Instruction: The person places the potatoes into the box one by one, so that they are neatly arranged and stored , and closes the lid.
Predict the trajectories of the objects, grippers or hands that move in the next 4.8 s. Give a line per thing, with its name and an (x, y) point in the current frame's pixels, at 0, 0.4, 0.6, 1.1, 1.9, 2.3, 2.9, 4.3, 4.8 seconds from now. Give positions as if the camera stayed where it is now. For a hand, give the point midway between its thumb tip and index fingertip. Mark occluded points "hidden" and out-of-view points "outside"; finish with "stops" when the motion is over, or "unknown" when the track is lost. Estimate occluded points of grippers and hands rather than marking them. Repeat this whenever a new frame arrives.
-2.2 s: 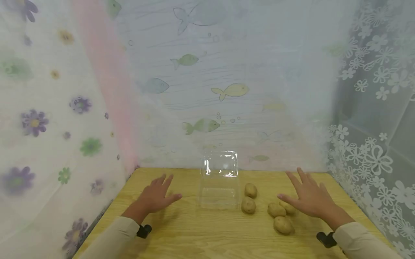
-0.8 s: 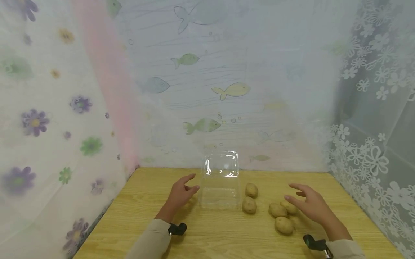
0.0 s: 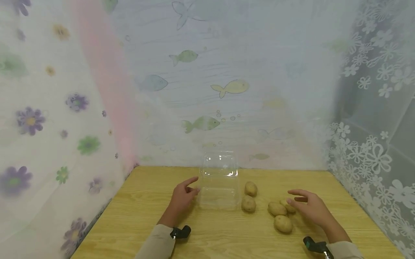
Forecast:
yellow potato: (288, 206) (288, 206) (287, 204) (287, 204) (289, 205) (290, 202) (283, 196) (254, 185) (242, 183)
right hand: (285, 196) (284, 198) (284, 199) (284, 203) (285, 204) (286, 201) (279, 194) (250, 183) (239, 182)

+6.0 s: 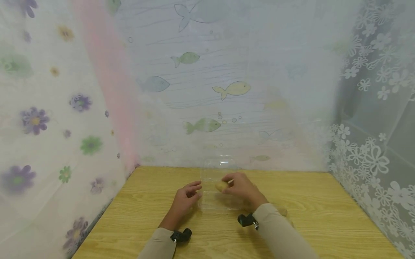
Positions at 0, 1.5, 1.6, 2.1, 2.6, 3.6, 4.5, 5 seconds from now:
yellow potato: (222, 186) (211, 192) stops
right hand: (219, 187) (210, 191) (210, 191) (209, 192) (209, 194) (209, 192) (209, 190) (213, 186)

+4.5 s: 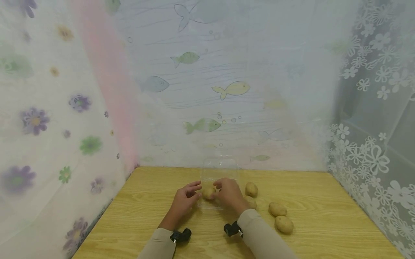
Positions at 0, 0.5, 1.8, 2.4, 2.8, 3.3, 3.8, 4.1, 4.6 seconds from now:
right hand: (209, 190) (213, 187) (235, 182) (247, 182) (249, 182) (249, 185) stops

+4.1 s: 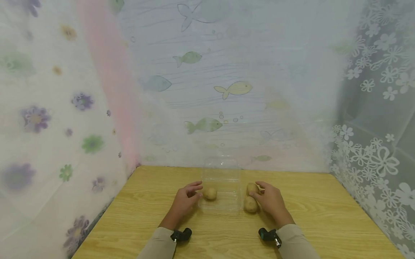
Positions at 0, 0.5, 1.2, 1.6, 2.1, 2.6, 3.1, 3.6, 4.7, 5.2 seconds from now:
yellow potato: (253, 189) (252, 189) (253, 190) (255, 190) (253, 190) (255, 190) (254, 188) (255, 182) (246, 173) (242, 174)
right hand: (251, 187) (252, 188) (252, 189) (254, 188) (251, 187) (252, 188) (252, 186) (252, 180) (244, 169) (239, 173)

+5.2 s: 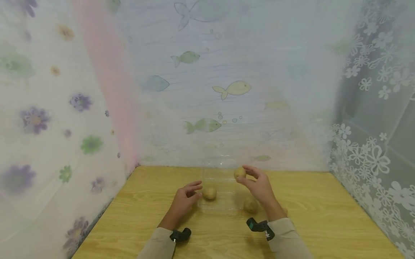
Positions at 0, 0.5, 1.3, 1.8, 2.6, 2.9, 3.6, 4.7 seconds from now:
yellow potato: (240, 173) (234, 179) (229, 186) (227, 189) (226, 192) stops
right hand: (237, 172) (231, 177) (225, 185) (223, 188) (221, 191) (221, 193) (226, 196) (224, 193)

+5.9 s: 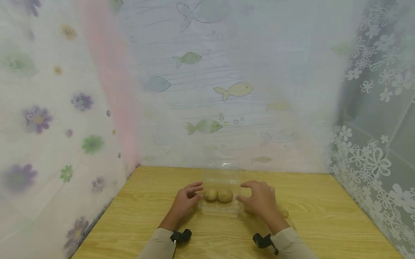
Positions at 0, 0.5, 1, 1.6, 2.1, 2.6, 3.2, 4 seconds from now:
right hand: (236, 190) (244, 189) (248, 189) (248, 190) (247, 192) (246, 195) (244, 204) (246, 206)

